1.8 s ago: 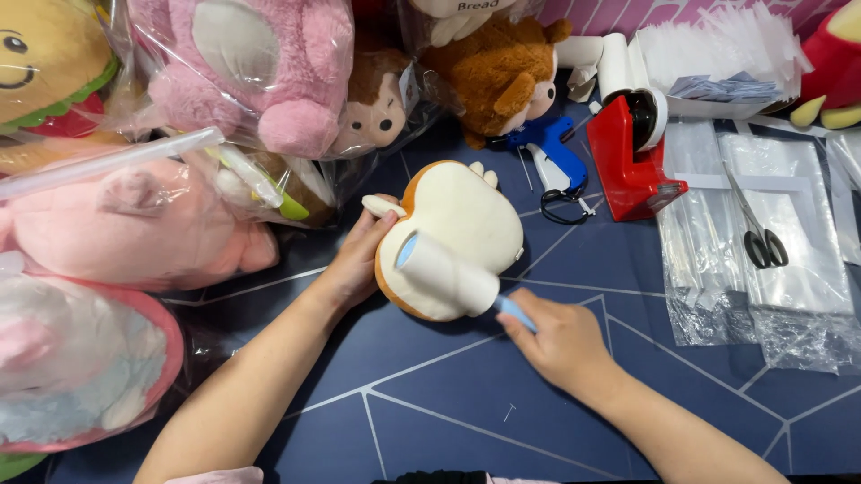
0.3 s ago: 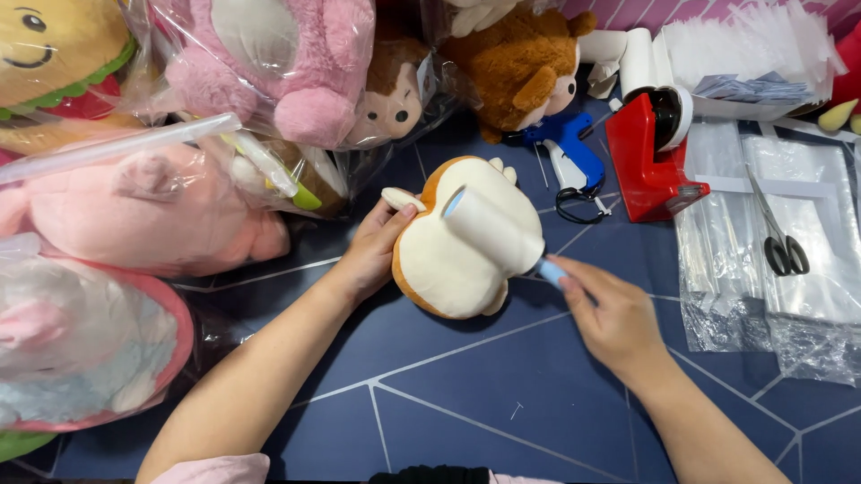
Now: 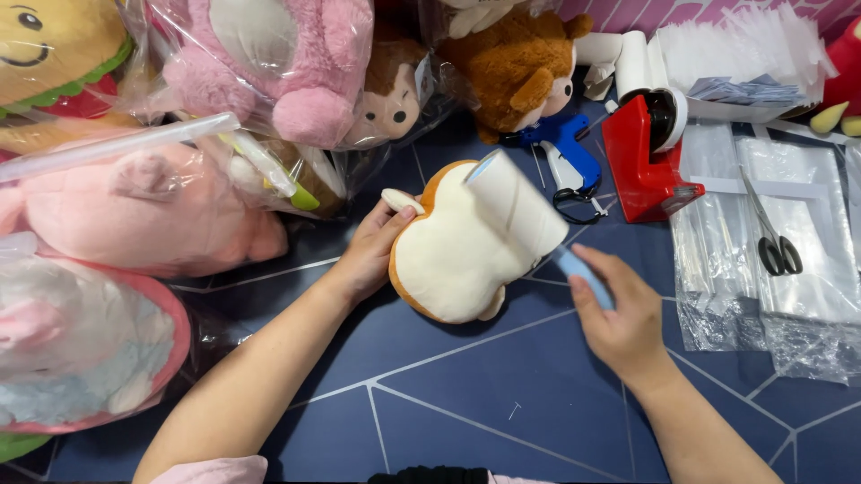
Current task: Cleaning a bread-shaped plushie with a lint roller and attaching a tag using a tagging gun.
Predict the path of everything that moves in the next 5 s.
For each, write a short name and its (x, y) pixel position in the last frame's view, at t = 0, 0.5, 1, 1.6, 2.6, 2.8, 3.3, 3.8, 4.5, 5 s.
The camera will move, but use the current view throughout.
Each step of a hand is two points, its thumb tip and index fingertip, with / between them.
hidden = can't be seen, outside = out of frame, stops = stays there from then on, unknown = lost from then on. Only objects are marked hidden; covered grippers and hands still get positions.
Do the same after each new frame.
bread-shaped plushie: (459, 245) (464, 257) (460, 230) (463, 226) (464, 221) (459, 224) (469, 212) (457, 217) (459, 224) (453, 236)
lint roller with blue handle: (527, 218) (525, 222) (549, 209) (570, 190) (479, 261) (529, 210) (487, 255) (467, 302) (507, 243) (531, 222)
left hand: (408, 209)/(415, 211) (418, 213)/(424, 216) (401, 203)/(409, 204) (400, 204)/(407, 204) (398, 204)/(401, 204) (403, 205)/(408, 204) (404, 208)/(409, 210) (386, 203)/(392, 201) (390, 201)/(395, 208) (397, 200)/(402, 206)
right hand: (574, 272)/(573, 246) (570, 277)/(576, 257) (596, 268)/(592, 245) (601, 245)/(601, 234) (530, 299)/(537, 289) (565, 262)/(570, 267) (542, 291)/(555, 284) (518, 322)/(519, 310) (542, 284)/(547, 274) (570, 288)/(577, 262)

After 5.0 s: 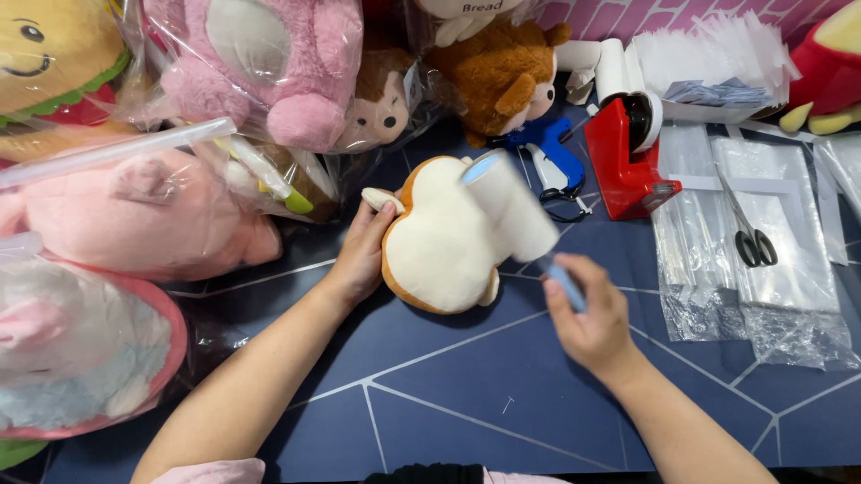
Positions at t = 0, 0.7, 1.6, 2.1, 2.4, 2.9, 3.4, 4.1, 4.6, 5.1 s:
bread-shaped plushie: (444, 237) (458, 261) (458, 232) (454, 231) (447, 256) (446, 250) (446, 251) (450, 250) (452, 246) (455, 252)
lint roller with blue handle: (518, 221) (504, 212) (475, 258) (449, 280) (520, 212) (517, 210) (513, 212) (469, 267) (460, 277) (586, 172)
left hand: (389, 203)/(394, 209) (408, 216)/(413, 224) (405, 215)/(410, 206) (395, 208)/(404, 206) (400, 214)/(406, 215) (400, 210)/(408, 210) (399, 210)/(408, 207) (402, 208)/(411, 205) (400, 208)/(409, 207) (407, 215)/(415, 208)
right hand: (557, 283)/(563, 257) (553, 270)/(547, 254) (530, 287)/(525, 274) (505, 309)/(518, 311) (551, 267)/(563, 281) (550, 266)/(564, 280) (547, 263)/(560, 279) (512, 312)/(536, 317) (506, 317)/(531, 324) (615, 224)/(621, 227)

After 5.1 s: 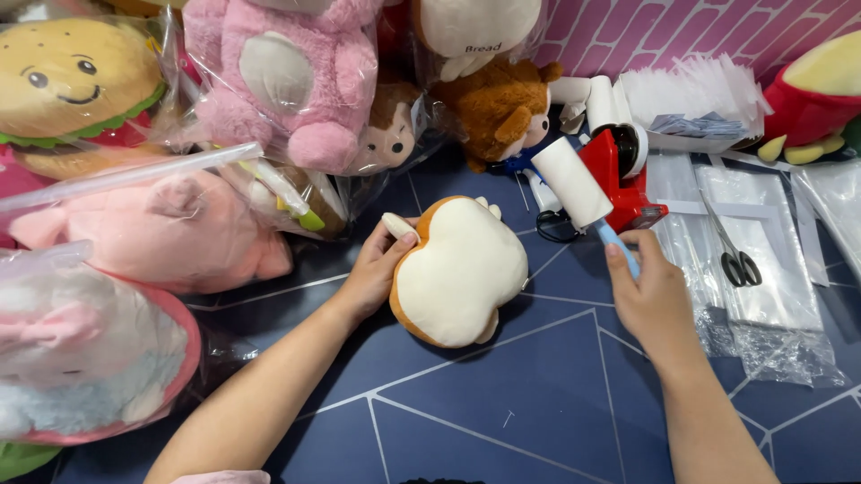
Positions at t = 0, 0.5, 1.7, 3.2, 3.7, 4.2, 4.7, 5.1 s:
bread-shaped plushie: (457, 272) (460, 274) (460, 273) (452, 167) stops
lint roller with blue handle: (580, 198) (636, 117) (577, 95) stops
left hand: (413, 235)/(420, 230) (419, 244)/(425, 226) (415, 253)/(418, 241) (435, 224)/(394, 179) (406, 238)/(389, 196) (409, 231)/(395, 198) (411, 232)/(394, 203) (417, 232)/(399, 203)
right hand: (608, 246)/(614, 249) (686, 153)/(699, 141) (585, 61)/(603, 54) (490, 193)/(499, 197) (560, 336)/(549, 319) (747, 347)/(745, 341) (710, 232)/(720, 225) (738, 156)/(750, 141)

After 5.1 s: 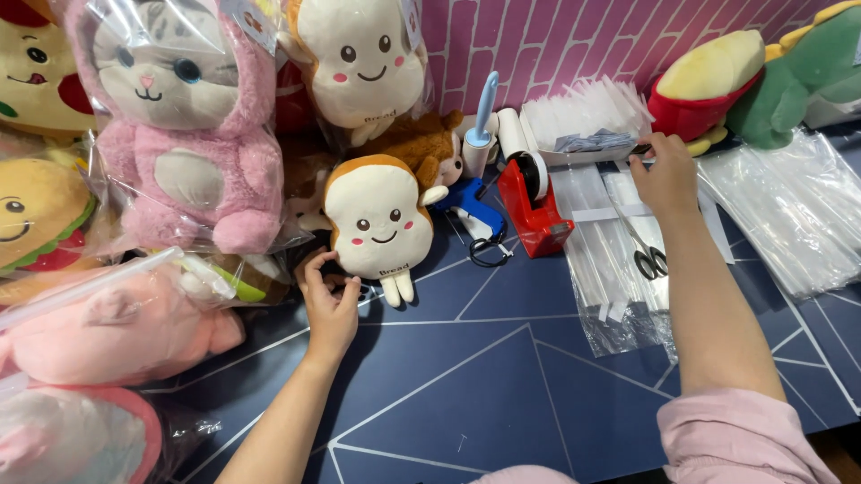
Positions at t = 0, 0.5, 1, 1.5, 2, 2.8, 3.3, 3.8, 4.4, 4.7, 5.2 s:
black-handled scissors: (646, 253) (646, 253) (646, 253) (646, 253) (646, 253) (646, 253) (646, 253) (646, 253) (664, 232) (705, 224) (727, 230)
narrow stack of clear plastic bags: (601, 258) (601, 258) (601, 258) (601, 258) (601, 258) (598, 227) (628, 238) (597, 258) stops
wide stack of clear plastic bags: (642, 235) (642, 235) (642, 235) (642, 235) (642, 235) (642, 235) (642, 235) (642, 235) (678, 258) (692, 257) (711, 266)
right hand: (634, 159)/(641, 145) (622, 153)/(637, 142) (627, 147)/(636, 141) (624, 153)/(646, 138) (635, 146)/(639, 141) (598, 259)/(607, 259) (653, 240)/(651, 250) (645, 257)/(658, 251) (663, 252)/(714, 243) (700, 248)/(715, 253) (723, 255)/(742, 266)

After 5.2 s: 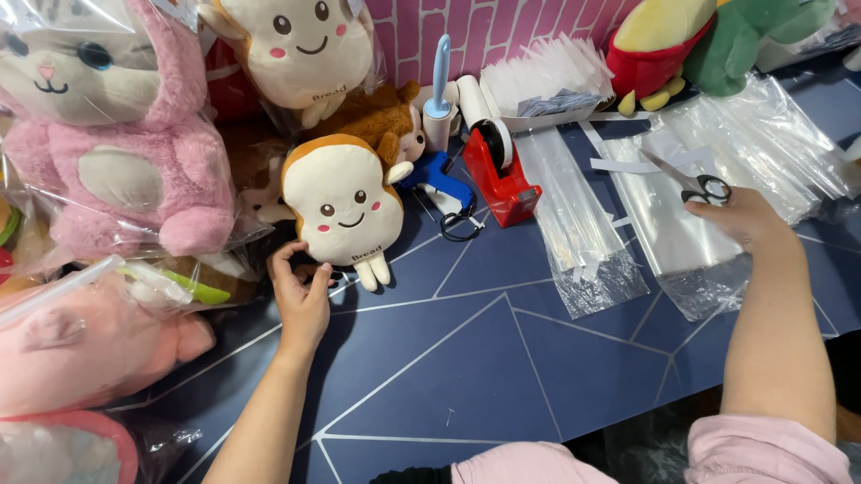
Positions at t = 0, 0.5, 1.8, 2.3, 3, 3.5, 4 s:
small paper tag: hidden hidden hidden hidden (500, 174) (392, 279) (397, 287)
black-handled scissors: (690, 181) (645, 171) (634, 176) stops
wide stack of clear plastic bags: (677, 218) (640, 207) stops
left hand: (324, 265)/(305, 249) (324, 266)/(305, 249) (330, 262)/(308, 245) (333, 261)/(311, 246) (321, 264)/(313, 262) (366, 300)/(392, 258) (387, 294)/(398, 267)
right hand: (688, 207)/(706, 215) (640, 194)/(680, 171) (538, 116)/(545, 108) (549, 98)/(546, 96) (517, 185)/(524, 178) (410, 287)/(409, 291) (408, 294)/(409, 296)

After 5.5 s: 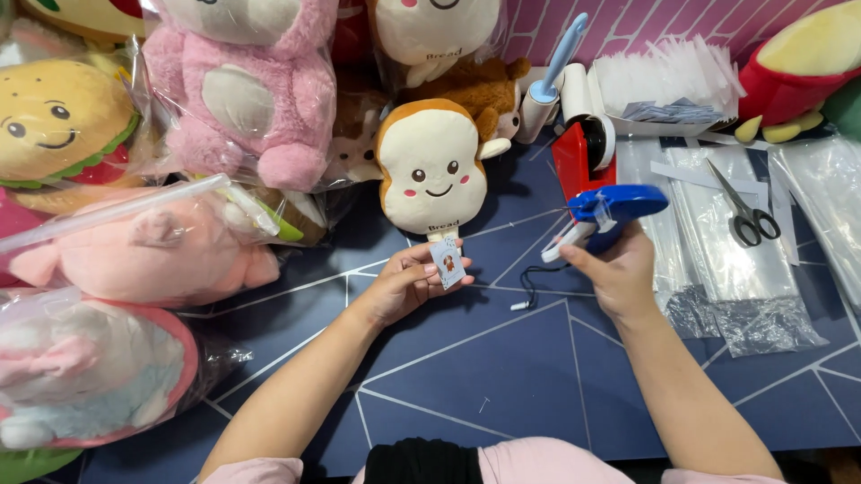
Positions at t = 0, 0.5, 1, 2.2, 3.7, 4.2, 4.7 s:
bread-shaped plushie: (432, 168) (432, 168) (432, 168) (436, 175) (458, 263) stops
blue tagging gun: (608, 215) (519, 269) (512, 276) (552, 248) (566, 273) stops
small paper tag: (448, 262) (451, 264) (464, 267) (518, 229) (515, 285) (512, 282) (509, 291)
left hand: (436, 268)/(460, 242) (442, 267)/(464, 247) (464, 283)/(468, 258) (420, 230)/(353, 187) (463, 292)/(460, 266) (474, 267)/(471, 249) (475, 273)/(473, 270)
right hand: (556, 252)/(595, 205) (489, 297)/(504, 276) (483, 301)/(498, 278) (510, 254)/(521, 240) (539, 302)/(548, 277) (539, 293)/(552, 277) (541, 296)/(555, 285)

